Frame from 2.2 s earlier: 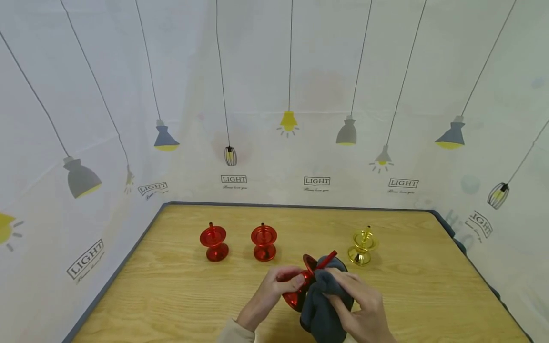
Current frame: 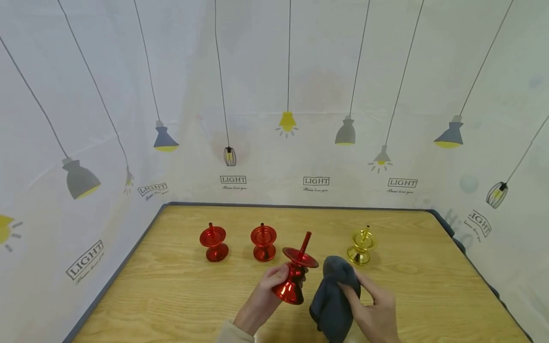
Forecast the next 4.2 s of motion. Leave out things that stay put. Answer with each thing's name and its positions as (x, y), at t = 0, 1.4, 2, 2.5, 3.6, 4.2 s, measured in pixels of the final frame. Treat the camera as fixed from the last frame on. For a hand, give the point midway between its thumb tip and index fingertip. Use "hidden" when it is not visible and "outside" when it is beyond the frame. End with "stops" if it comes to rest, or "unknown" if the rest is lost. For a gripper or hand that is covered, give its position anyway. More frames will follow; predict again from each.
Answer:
red metallic candlestick: (296, 272) (314, 273) stops
dark gray cloth: (335, 299) (327, 306) stops
left hand: (297, 264) (312, 268) (313, 268) (314, 264) (311, 267) (315, 264)
right hand: (338, 269) (325, 274) (326, 275) (330, 275) (324, 275) (325, 274)

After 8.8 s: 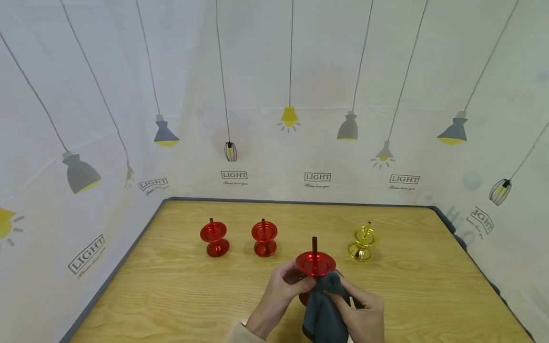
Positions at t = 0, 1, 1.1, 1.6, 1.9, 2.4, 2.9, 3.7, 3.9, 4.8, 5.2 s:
red metallic candlestick: (314, 274) (317, 275) (315, 275) (317, 275) (315, 279) (313, 269) (318, 244) (320, 238) stops
dark gray cloth: (326, 309) (328, 309) (326, 310) (330, 310) (332, 310) (341, 302) (363, 302) (364, 302) (362, 303) (336, 303) (338, 302)
left hand: (315, 262) (316, 265) (314, 264) (313, 264) (312, 266) (309, 257) (313, 237) (315, 233) (315, 233) (259, 244) (265, 237)
right hand: (326, 275) (328, 276) (327, 275) (328, 276) (329, 278) (347, 267) (370, 267) (370, 273) (368, 273) (342, 276) (344, 275)

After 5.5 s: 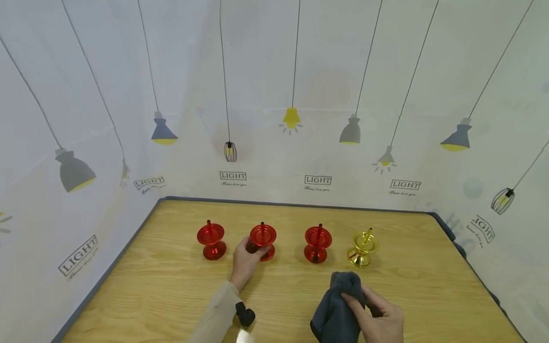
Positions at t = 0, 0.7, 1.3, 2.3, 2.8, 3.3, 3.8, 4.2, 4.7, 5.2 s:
red metallic candlestick: (263, 242) (274, 251) (299, 282) (310, 300) (310, 303) (306, 304) (308, 296) (308, 297) (302, 303) (301, 314)
left hand: (267, 238) (276, 246) (303, 276) (315, 298) (313, 298) (308, 289) (313, 292) (311, 294) (307, 295) (308, 299)
right hand: (344, 281) (338, 282) (351, 272) (336, 274) (333, 273) (330, 275) (333, 272) (333, 271) (328, 273) (327, 276)

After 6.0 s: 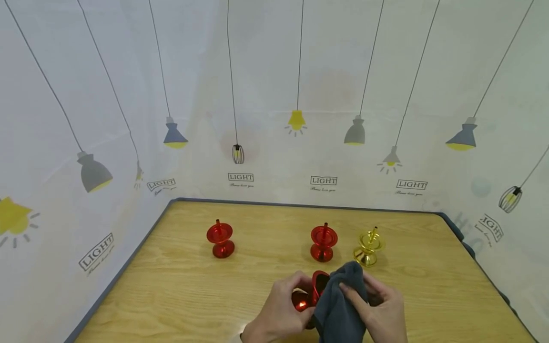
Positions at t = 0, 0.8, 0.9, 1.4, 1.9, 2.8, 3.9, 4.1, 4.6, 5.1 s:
red metallic candlestick: (312, 294) (314, 308) (313, 309) (318, 302) (318, 301) (315, 317) (317, 300) (318, 306) (317, 312) (314, 304)
dark gray cloth: (341, 303) (344, 306) (344, 306) (350, 306) (348, 307) (348, 310) (347, 307) (350, 306) (352, 308) (356, 305)
left hand: (315, 292) (320, 293) (318, 296) (322, 294) (324, 297) (320, 303) (323, 297) (327, 300) (323, 304) (316, 290)
right hand: (341, 268) (340, 273) (340, 275) (348, 275) (346, 275) (341, 284) (347, 275) (347, 275) (347, 279) (356, 278)

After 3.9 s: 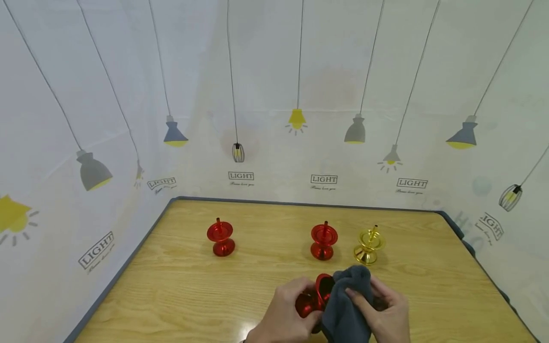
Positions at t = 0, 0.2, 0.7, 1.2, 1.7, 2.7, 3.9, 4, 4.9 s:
red metallic candlestick: (317, 298) (319, 304) (318, 310) (315, 302) (315, 292) (313, 294) (313, 292) (312, 294) (315, 299)
left hand: (323, 295) (327, 298) (324, 302) (316, 288) (314, 282) (310, 287) (319, 286) (317, 286) (320, 290)
right hand: (347, 273) (348, 273) (347, 278) (356, 276) (344, 280) (333, 283) (332, 281) (332, 283) (335, 287)

